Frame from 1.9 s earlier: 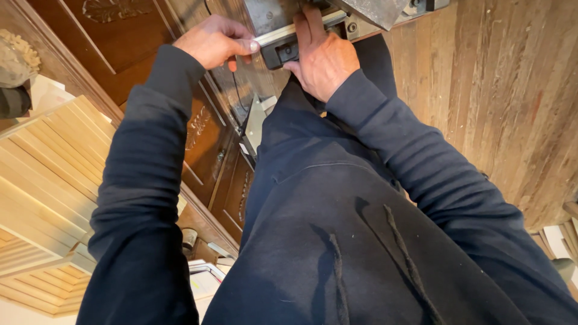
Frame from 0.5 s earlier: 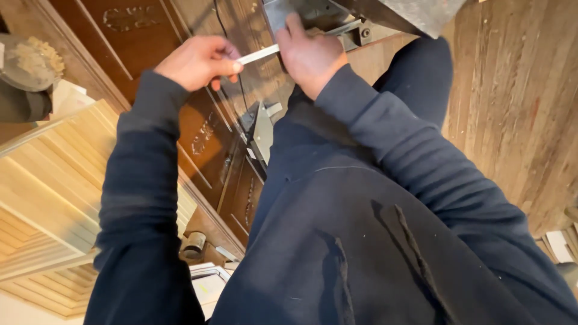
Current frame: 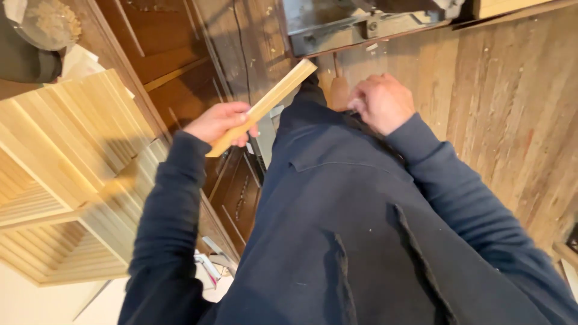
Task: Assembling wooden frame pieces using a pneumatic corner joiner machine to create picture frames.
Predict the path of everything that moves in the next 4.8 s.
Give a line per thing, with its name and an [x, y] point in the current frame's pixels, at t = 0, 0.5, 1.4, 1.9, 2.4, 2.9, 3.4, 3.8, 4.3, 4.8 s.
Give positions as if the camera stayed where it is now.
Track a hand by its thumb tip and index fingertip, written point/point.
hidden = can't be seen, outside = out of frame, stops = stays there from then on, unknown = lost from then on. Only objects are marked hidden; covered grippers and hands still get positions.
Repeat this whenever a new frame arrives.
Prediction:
short pale wooden frame strip: [262, 107] [409, 119] [434, 107] [443, 110] [422, 126] [441, 99] [439, 93] [445, 89] [445, 91] [453, 90]
short pale wooden frame strip: hidden hidden [537, 176] [526, 147] outside outside outside outside outside outside
left hand: [246, 115]/[255, 118] [402, 115]/[408, 126] [414, 119]/[453, 96] [419, 127]/[424, 112] [389, 135]/[389, 126] [423, 127]/[415, 121] [427, 128]/[420, 121] [430, 125]/[424, 118] [430, 125]/[423, 120] [434, 118]/[428, 112]
right hand: [356, 103]/[356, 100] [430, 101]/[416, 103] [478, 108]/[454, 113] [468, 105]/[449, 99] outside [541, 8]/[527, 19] outside unknown

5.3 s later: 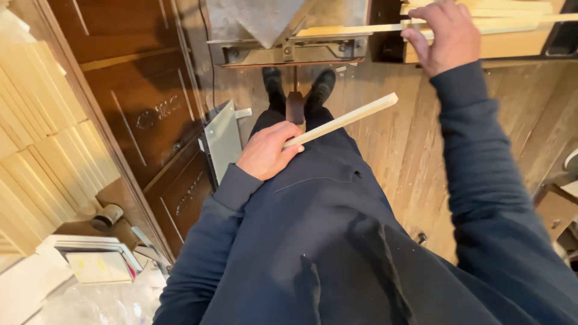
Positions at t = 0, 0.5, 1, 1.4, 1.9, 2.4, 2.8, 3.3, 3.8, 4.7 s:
short pale wooden frame strip: [330, 126] [316, 162] [371, 84] [375, 42] [368, 41] [369, 34] [360, 37] [350, 35] [351, 29] [348, 30]
long thin wooden moulding strip: [443, 24] [456, 17] [479, 26] [498, 33] [496, 39] [487, 35] [496, 25] [505, 18] [510, 13] [504, 13]
left hand: [301, 149]/[297, 139] [295, 152]/[276, 149] [334, 88]/[343, 64] [339, 57]/[339, 50] [341, 55]/[340, 55] [339, 54]/[337, 53] [334, 55]/[332, 49] [328, 51]/[328, 44] [331, 50]/[329, 46] [325, 47]/[324, 45]
right hand: [408, 35]/[417, 22] [360, 13]/[361, 7] unknown

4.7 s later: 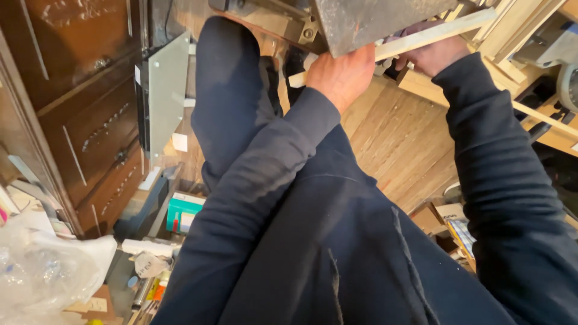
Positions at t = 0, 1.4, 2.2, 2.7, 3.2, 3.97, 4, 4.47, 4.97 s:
short pale wooden frame strip: [394, 48] [392, 47] [168, 66] [305, 152] [262, 111] outside outside outside outside
long thin wooden moulding strip: [492, 94] [502, 108] [504, 175] [433, 189] [356, 154] [304, 28] [304, 27] [295, 17] [288, 1]
left hand: [362, 52]/[361, 48] [367, 48]/[362, 39] [150, 118]/[156, 108] [280, 137]/[301, 114] [231, 97]/[249, 73] outside outside outside [91, 15]/[127, 23]
right hand: [401, 47]/[393, 52] [399, 53]/[396, 52] [411, 128]/[417, 132] [331, 127]/[342, 134] [297, 93]/[291, 98] [329, 46]/[329, 37] [331, 45]/[331, 36] [313, 30]/[317, 18] [318, 31]/[322, 16]

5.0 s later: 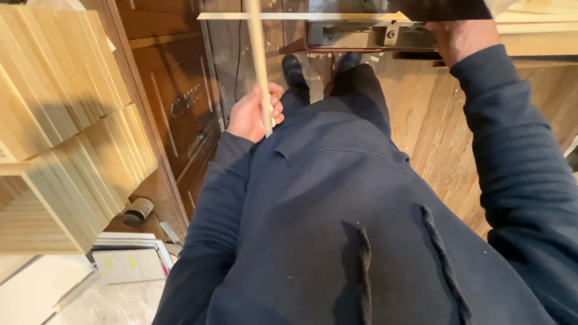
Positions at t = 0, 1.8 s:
left hand: [259, 88]/[278, 86] [265, 9]/[248, 13]
right hand: [434, 28]/[436, 14] [361, 11]/[353, 1]

